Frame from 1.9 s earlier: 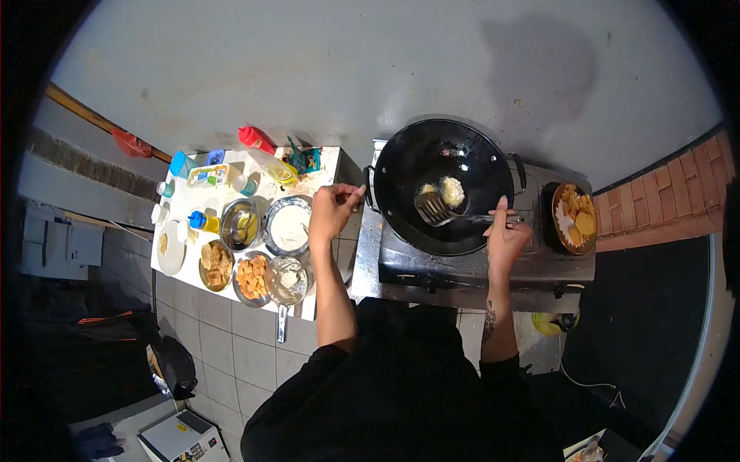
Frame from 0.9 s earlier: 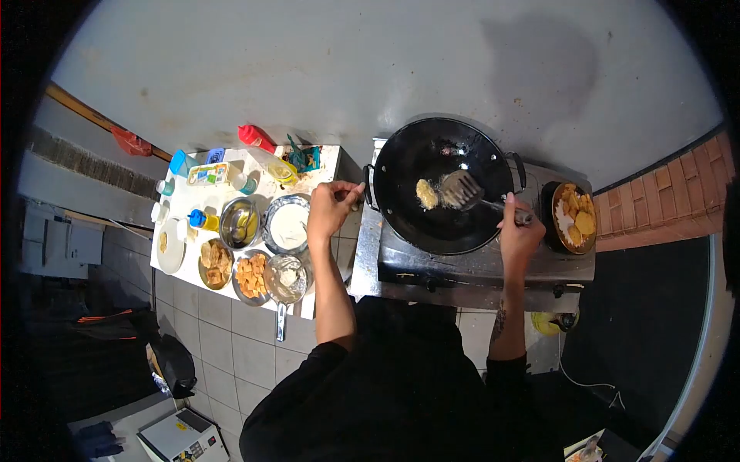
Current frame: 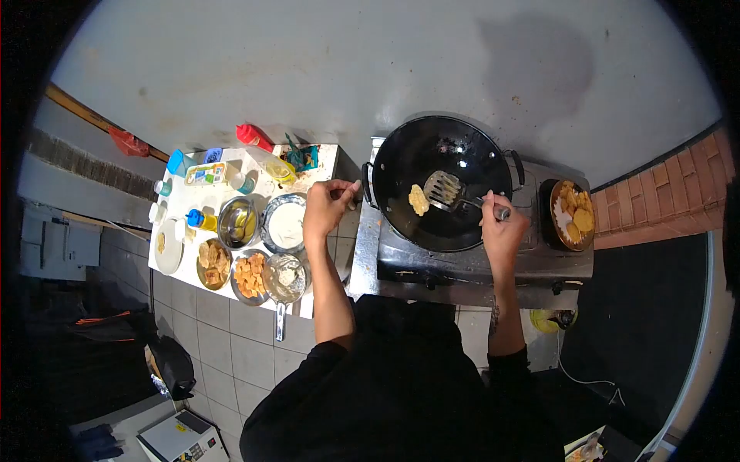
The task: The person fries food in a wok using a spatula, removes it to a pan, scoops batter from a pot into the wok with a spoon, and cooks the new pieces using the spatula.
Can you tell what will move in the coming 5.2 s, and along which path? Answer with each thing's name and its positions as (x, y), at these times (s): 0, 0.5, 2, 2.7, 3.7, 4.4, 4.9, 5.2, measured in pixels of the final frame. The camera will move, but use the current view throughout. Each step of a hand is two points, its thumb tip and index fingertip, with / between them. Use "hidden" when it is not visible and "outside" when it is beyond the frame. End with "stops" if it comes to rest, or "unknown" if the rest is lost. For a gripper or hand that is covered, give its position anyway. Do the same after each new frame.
slotted metal spatula: (467, 200) (472, 198) (462, 220) (473, 211) (479, 202) (476, 201) (464, 209) (472, 212)
left hand: (359, 186)/(353, 190) (356, 185)/(351, 190) (356, 184)/(349, 187) (355, 187)/(350, 190) (346, 185)/(342, 189) stops
right hand: (487, 196)/(485, 201) (495, 200)/(494, 204) (491, 206)/(481, 218) (477, 194)/(484, 200) (482, 196)/(487, 204) (485, 194)/(489, 202) (471, 202)/(477, 206) (478, 201)/(484, 204)

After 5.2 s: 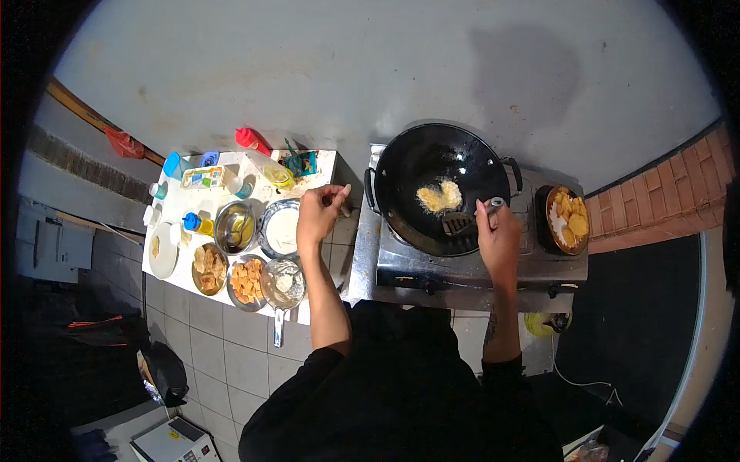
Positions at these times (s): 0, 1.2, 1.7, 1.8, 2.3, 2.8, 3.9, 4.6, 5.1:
slotted metal spatula: (475, 217) (479, 206) (468, 208) (463, 206) (462, 216) (478, 224) (471, 203) (470, 208) (456, 212)
oval battered fritter: (430, 199) (430, 199) (427, 197) (425, 196) (423, 210) (448, 218) (459, 216) stops
right hand: (481, 206)/(486, 209) (484, 201)/(490, 204) (481, 201)/(483, 204) (477, 199)/(474, 203) (486, 202)/(477, 211) (491, 203)/(491, 211) (493, 197)/(483, 204) (486, 201)/(477, 208) (480, 202)/(467, 212)

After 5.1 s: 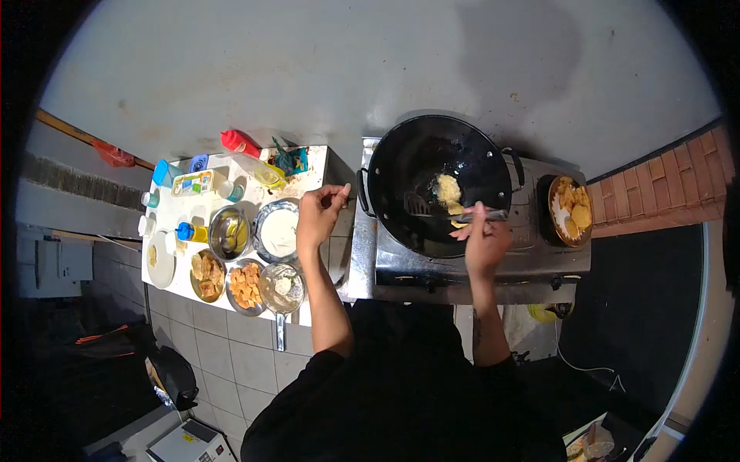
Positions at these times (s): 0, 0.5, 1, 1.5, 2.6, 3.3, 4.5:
slotted metal spatula: (456, 216) (466, 209) (467, 214) (484, 220) (458, 212) (458, 214) (493, 216)
oval battered fritter: (459, 216) (459, 216) (459, 216) (456, 216) (429, 191) (445, 196) (445, 196)
left hand: (350, 188)/(345, 194) (346, 187)/(343, 194) (346, 187)/(342, 195) (345, 187)/(341, 195) (358, 176)/(351, 180) (361, 186)/(354, 190) (362, 190)/(353, 192)
right hand: (480, 205)/(467, 215) (485, 202)/(471, 212) (489, 204)/(477, 209) (498, 207)/(496, 214) (471, 209)/(469, 208) (472, 208)/(470, 211) (497, 216)/(501, 211)

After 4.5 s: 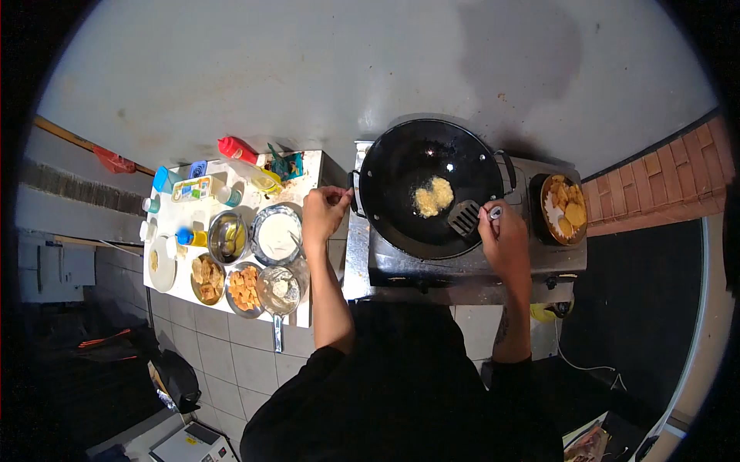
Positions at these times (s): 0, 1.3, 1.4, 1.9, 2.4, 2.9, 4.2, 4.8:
slotted metal spatula: (478, 216) (470, 193) (464, 192) (470, 191) (461, 173) (451, 183) (454, 182) (463, 191)
pale battered fritter: (441, 192) (425, 185) (418, 184) (417, 182) (410, 190) (405, 190) (412, 193) (414, 190)
left hand: (351, 194)/(343, 196) (353, 194)/(342, 194) (355, 194)/(344, 194) (340, 188)/(334, 195) (335, 188)/(328, 195) stops
right hand: (482, 216)/(486, 211) (485, 186)/(481, 188) (480, 188)/(475, 190) (490, 182)/(482, 184) (479, 168)/(475, 168) (462, 176)/(461, 176) (466, 178)/(464, 178) (485, 185)/(478, 185)

